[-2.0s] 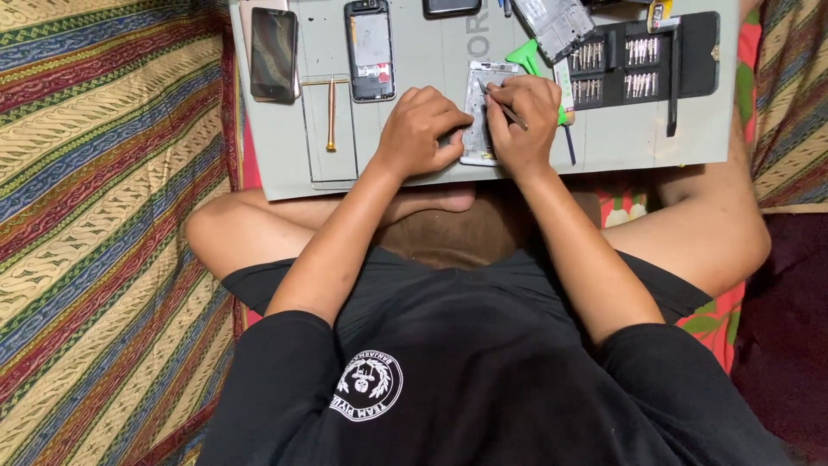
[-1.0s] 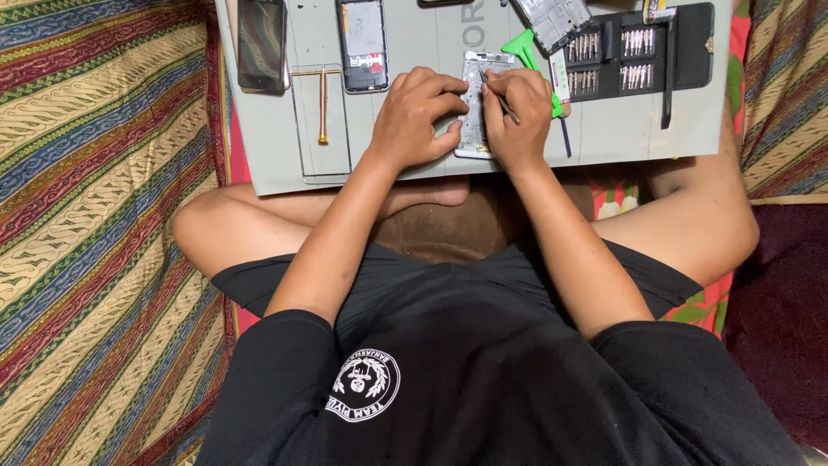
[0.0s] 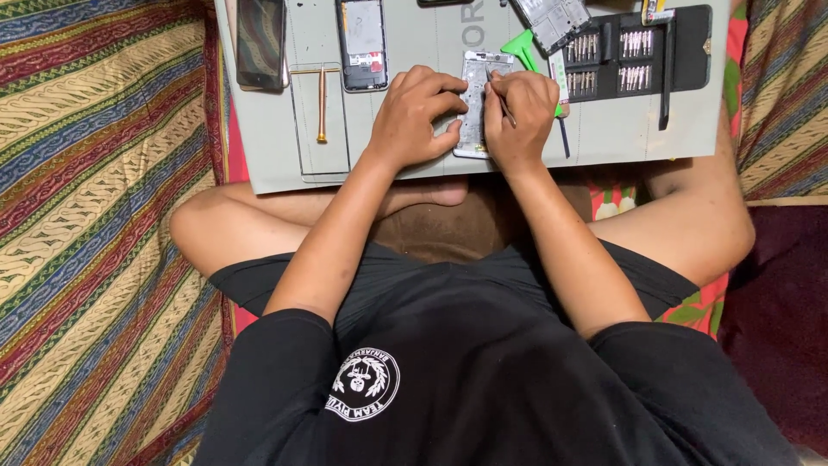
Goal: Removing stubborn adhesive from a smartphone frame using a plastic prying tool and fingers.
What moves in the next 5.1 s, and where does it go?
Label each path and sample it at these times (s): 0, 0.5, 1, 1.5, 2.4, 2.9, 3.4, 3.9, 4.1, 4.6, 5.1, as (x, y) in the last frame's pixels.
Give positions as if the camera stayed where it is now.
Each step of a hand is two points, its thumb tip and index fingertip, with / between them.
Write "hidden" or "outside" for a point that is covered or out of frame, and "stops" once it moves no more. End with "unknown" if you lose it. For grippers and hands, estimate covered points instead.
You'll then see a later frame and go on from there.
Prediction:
thin metal prying tool: (502, 102) (499, 105) (499, 107) (499, 108) (497, 107) (513, 95) (529, 87) (524, 94) (524, 93) (531, 87) (541, 81)
right hand: (489, 86)/(492, 90) (488, 87)/(489, 90) (486, 87)/(489, 90) (486, 87)/(489, 91) (486, 88)/(489, 90) (499, 88)/(500, 87) (509, 88)/(511, 82) (506, 92)/(509, 84) (506, 90)/(508, 84) (507, 88)/(511, 84) (514, 80)/(519, 71)

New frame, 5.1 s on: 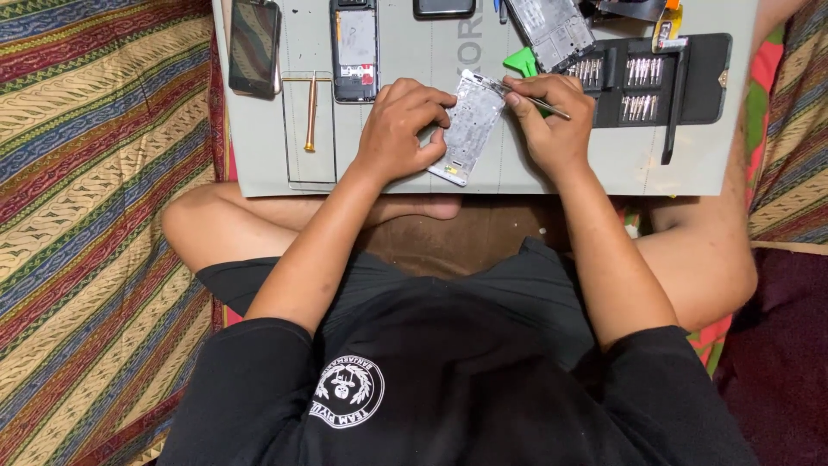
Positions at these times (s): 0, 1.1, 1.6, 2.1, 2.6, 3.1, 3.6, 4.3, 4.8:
silver smartphone frame: (467, 128) (454, 111) stops
thin metal prying tool: (536, 102) (492, 141) (490, 133) (488, 133) (491, 139) (493, 137) (497, 136) (492, 140) (490, 141)
left hand: (439, 131)/(440, 128) (444, 123)/(439, 83) stops
right hand: (509, 99)/(513, 90) (478, 128)/(481, 126) (478, 113)/(479, 113) (476, 115)/(477, 114) (480, 123)/(482, 123) stops

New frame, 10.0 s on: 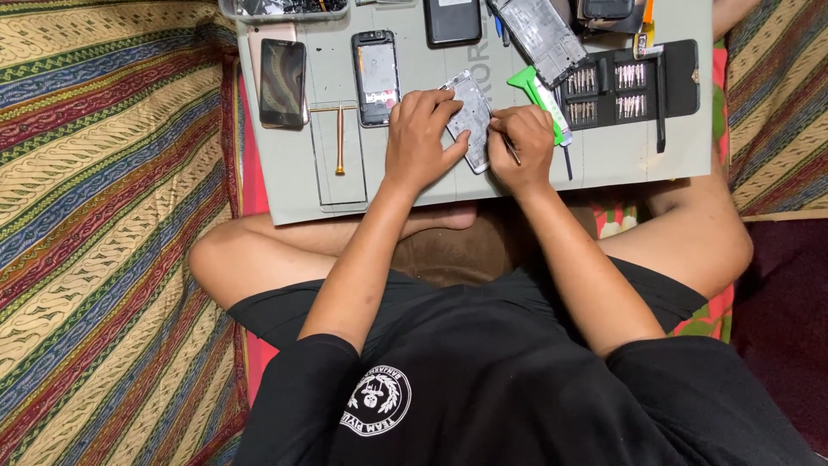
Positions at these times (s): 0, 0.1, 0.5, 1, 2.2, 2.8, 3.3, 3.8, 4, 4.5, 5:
right hand: (493, 118)/(493, 130) (493, 118)/(493, 130) (489, 121)/(487, 135) (478, 120)/(476, 123) (480, 129)/(481, 122) stops

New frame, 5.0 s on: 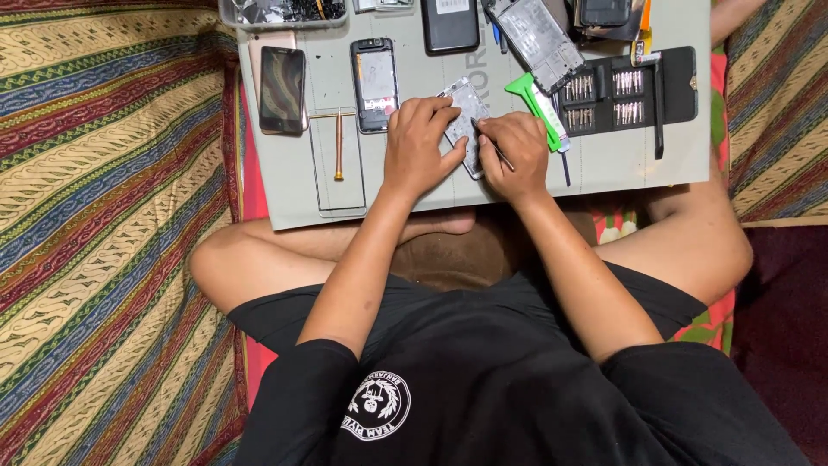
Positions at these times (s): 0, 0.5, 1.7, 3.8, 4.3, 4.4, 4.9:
thin metal prying tool: (497, 150) (498, 154) (498, 161) (475, 143) stops

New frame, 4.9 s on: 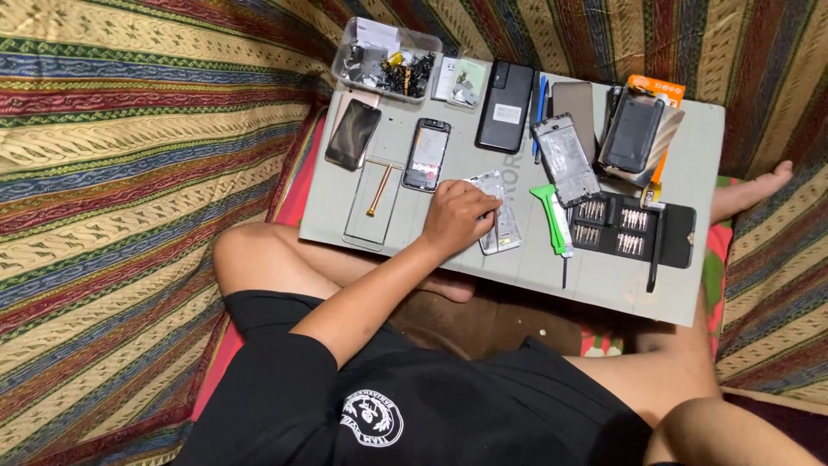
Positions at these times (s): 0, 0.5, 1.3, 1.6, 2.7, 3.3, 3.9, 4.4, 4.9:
thin metal prying tool: (497, 229) (497, 230) (508, 234) (509, 234) (513, 235) stops
left hand: (493, 210)/(498, 207) (493, 214)/(498, 206) (484, 202)/(491, 182) (485, 201)/(491, 186) (486, 201)/(492, 188) (477, 194)/(488, 181) (491, 199)/(490, 182) (484, 193)/(490, 182) (492, 200)/(489, 182)
right hand: outside/(709, 444) (486, 249)/(495, 215) (497, 215)/(496, 210) (497, 214)/(495, 208) (498, 213)/(498, 209) (508, 210)/(510, 204) stops

